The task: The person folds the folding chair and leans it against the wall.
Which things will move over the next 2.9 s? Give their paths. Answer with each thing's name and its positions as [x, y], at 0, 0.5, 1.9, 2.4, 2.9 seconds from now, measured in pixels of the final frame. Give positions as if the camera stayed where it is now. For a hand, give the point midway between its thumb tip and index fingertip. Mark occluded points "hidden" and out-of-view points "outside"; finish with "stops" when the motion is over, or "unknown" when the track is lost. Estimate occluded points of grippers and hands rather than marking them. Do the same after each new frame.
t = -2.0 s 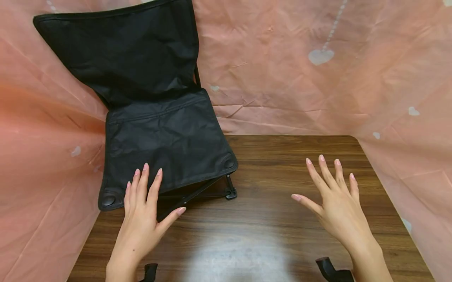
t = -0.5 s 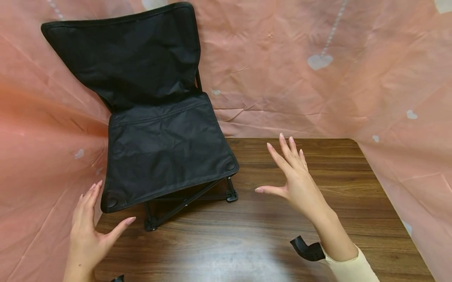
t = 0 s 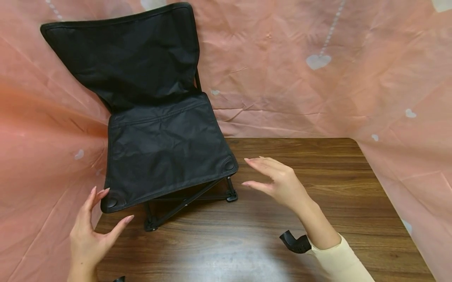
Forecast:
left hand: [113, 204] [121, 204] [120, 204] [122, 205] [126, 207]
right hand: [249, 174] [230, 177] [228, 175] [231, 178] [236, 180]

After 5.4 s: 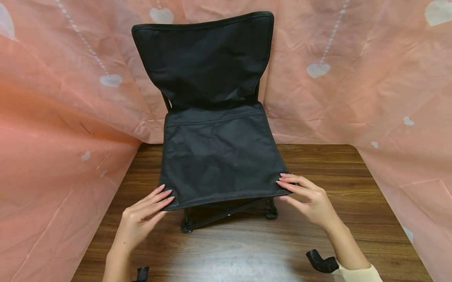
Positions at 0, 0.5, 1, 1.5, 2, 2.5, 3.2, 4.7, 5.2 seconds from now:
black folding chair: [213, 120] [221, 120] [232, 120] [237, 120] [245, 120] [250, 121] stops
left hand: [173, 205] [180, 204] [188, 202] [192, 200] [197, 200] [202, 200] stops
right hand: [284, 192] [291, 194] [301, 197] [306, 199] [314, 203] [320, 207] [316, 208] [319, 205] [318, 204]

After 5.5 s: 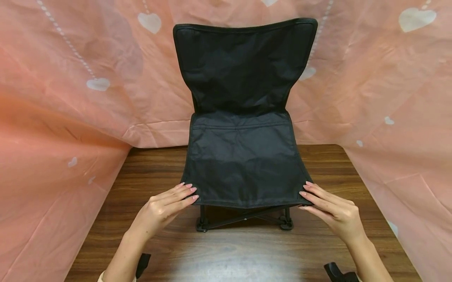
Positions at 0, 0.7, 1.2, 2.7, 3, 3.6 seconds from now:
left hand: [197, 200] [198, 199] [199, 199] [198, 197] [199, 195] [202, 191]

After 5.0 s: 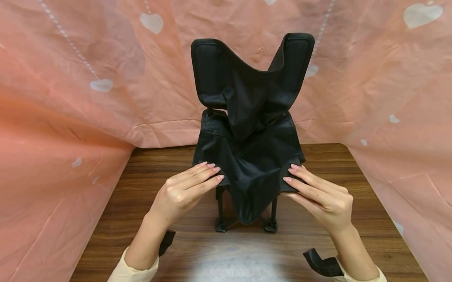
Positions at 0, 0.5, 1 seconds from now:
left hand: [221, 178] [230, 175] [237, 170]
right hand: [291, 186] [281, 183] [272, 180]

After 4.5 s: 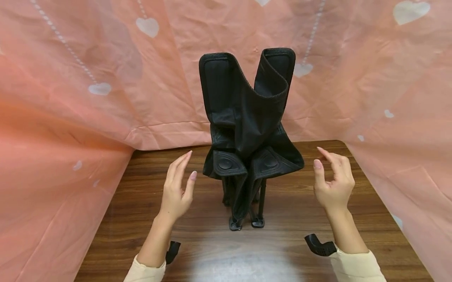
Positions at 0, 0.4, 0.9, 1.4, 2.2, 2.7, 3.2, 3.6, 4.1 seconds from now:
black folding chair: [247, 135] [247, 135] [247, 135] [247, 134] [248, 134] [247, 130] [246, 125] [246, 119] [245, 115]
left hand: [197, 162] [212, 177] [229, 199] [234, 210] [237, 210] [236, 209] [236, 200] [236, 192] [235, 187]
right hand: [320, 153] [277, 188] [261, 204] [260, 208] [259, 208] [257, 206] [254, 199] [254, 193] [252, 186]

